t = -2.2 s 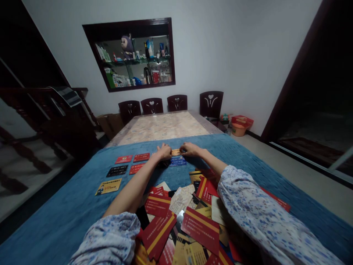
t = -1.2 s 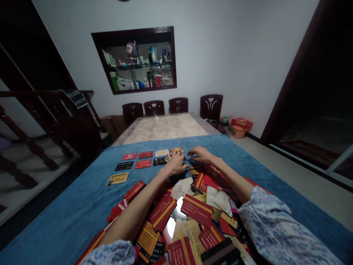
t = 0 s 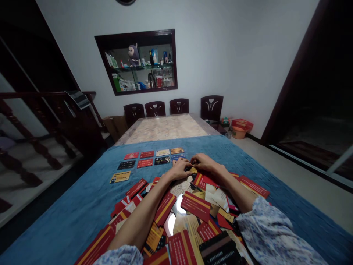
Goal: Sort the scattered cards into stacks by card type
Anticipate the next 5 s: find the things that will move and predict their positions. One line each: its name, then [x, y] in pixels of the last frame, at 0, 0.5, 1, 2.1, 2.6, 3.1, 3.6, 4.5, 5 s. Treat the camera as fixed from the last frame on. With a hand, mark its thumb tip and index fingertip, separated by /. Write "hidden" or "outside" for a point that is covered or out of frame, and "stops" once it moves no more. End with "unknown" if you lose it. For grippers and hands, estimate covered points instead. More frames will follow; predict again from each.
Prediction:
gold card with black stripe: [192, 169] [190, 169] [186, 168] [184, 160] [185, 156] [184, 156] [180, 160] [181, 162] [182, 159]
left hand: [193, 174]/[194, 169] [188, 174]/[190, 171] [177, 173]/[179, 173] [174, 162]/[176, 166] [171, 160]/[177, 161] [177, 160]/[180, 160] [171, 162]/[177, 160] [175, 170]/[178, 159] [175, 168]/[180, 157]
right hand: [194, 166]/[191, 165] [190, 165]/[189, 165] [187, 173]/[185, 167] [190, 161]/[189, 162] [187, 155]/[185, 154] [185, 160]/[183, 160] [188, 163]/[184, 157] stops

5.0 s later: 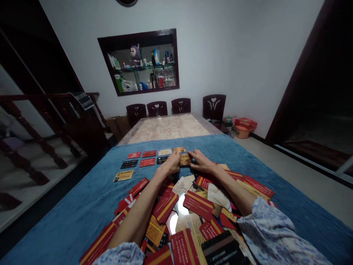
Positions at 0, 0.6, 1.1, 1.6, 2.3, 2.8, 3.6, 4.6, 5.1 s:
gold card with black stripe: [184, 158] [184, 153] [180, 146] [179, 148] [180, 150] [180, 150] hidden [179, 149] [179, 149]
left hand: [177, 167]/[182, 156] [177, 158]/[180, 153] [174, 151]/[175, 149] [175, 152]/[176, 150] [173, 154]/[175, 154] [173, 154]/[176, 152] [184, 158]/[190, 156] [202, 169]/[206, 173] [201, 167]/[201, 170]
right hand: [190, 164]/[186, 155] [189, 158]/[187, 151] [185, 151]/[185, 148] [185, 152]/[184, 149] [186, 153]/[185, 151] [185, 153]/[184, 150] [207, 155]/[203, 156] [214, 164]/[211, 167] [209, 169]/[210, 168]

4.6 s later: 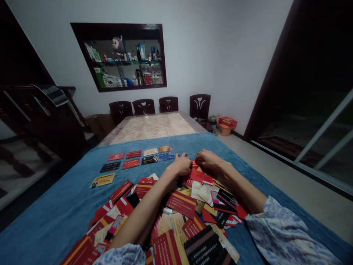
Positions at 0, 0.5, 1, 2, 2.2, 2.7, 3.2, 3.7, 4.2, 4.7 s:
red card with gold text: [195, 164] [191, 163] [189, 163] [188, 158] [188, 158] [187, 158] [188, 155] [187, 153] [181, 155] [165, 161]
left hand: [188, 168]/[191, 171] [187, 166]/[187, 169] [184, 165]/[184, 167] [177, 160]/[185, 156] [177, 159]/[183, 155] [177, 159]/[182, 155] [178, 156]/[182, 151] [177, 154]/[181, 149] [170, 162]/[175, 154] [158, 167]/[161, 158]
right hand: [199, 162]/[196, 165] [194, 167]/[195, 166] [192, 164]/[190, 166] [195, 156]/[190, 155] [195, 158]/[189, 155] [194, 161]/[187, 154] [195, 159]/[189, 150] [194, 157]/[188, 149] [188, 159]/[184, 150] [174, 164]/[170, 154]

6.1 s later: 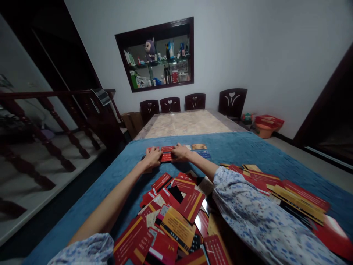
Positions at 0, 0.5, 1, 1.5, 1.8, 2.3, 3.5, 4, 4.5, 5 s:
red card with round emblem: hidden hidden hidden hidden hidden hidden [251, 180] [252, 177] [247, 175] [243, 170]
left hand: [158, 162]/[164, 157] [159, 163]/[162, 160] [158, 162]/[162, 158] [158, 161]/[162, 158] [166, 160]/[170, 158] [198, 173]/[203, 166] [237, 184]/[242, 185] [239, 183]/[241, 186] [236, 174]/[240, 178] [229, 168]/[234, 170]
right hand: [172, 162]/[173, 156] [173, 162]/[174, 157] [173, 160]/[172, 156] [176, 159]/[176, 154] [193, 156]/[191, 153] [229, 164]/[226, 162] [265, 188]/[260, 183] [262, 188]/[257, 183] [263, 179]/[257, 181] [257, 169]/[252, 173]

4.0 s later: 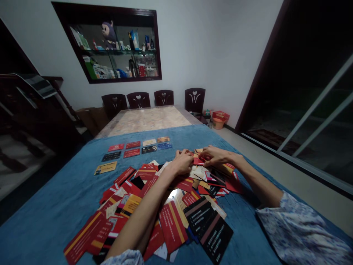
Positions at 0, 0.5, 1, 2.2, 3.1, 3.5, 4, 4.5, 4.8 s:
red card with round emblem: [199, 159] [195, 158] [193, 155] [191, 152] [190, 149] [190, 149] [183, 153] [173, 156] [165, 157]
left hand: [189, 165]/[191, 167] [187, 159]/[191, 161] [183, 155]/[188, 156] [180, 154]/[184, 149] [180, 154]/[184, 147] [184, 155]/[184, 146] [175, 159]/[177, 153] [164, 163]/[167, 158] [156, 164]/[160, 158]
right hand: [204, 165]/[202, 163] [204, 159]/[201, 161] [200, 153]/[199, 156] [196, 155]/[191, 148] [195, 152]/[192, 144] [194, 153]/[191, 144] [188, 158]/[185, 149] [180, 161]/[178, 155] [172, 162]/[169, 155]

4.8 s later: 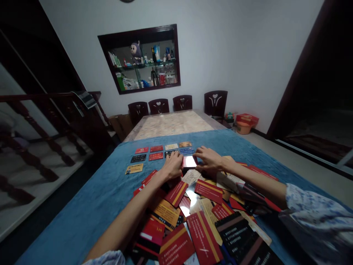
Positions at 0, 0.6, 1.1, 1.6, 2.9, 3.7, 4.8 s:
red card with round emblem: [189, 161] [170, 161] [156, 155] [145, 150] [142, 151] stops
left hand: [180, 168]/[183, 162] [162, 166]/[167, 161] [148, 162]/[153, 156] [139, 155]/[143, 151] [137, 155]/[140, 154] unknown
right hand: [196, 168]/[193, 159] [178, 165]/[176, 159] [163, 161]/[164, 155] [151, 154]/[152, 149] [147, 153]/[148, 151] [149, 152]/[146, 149] [159, 179]/[155, 178]

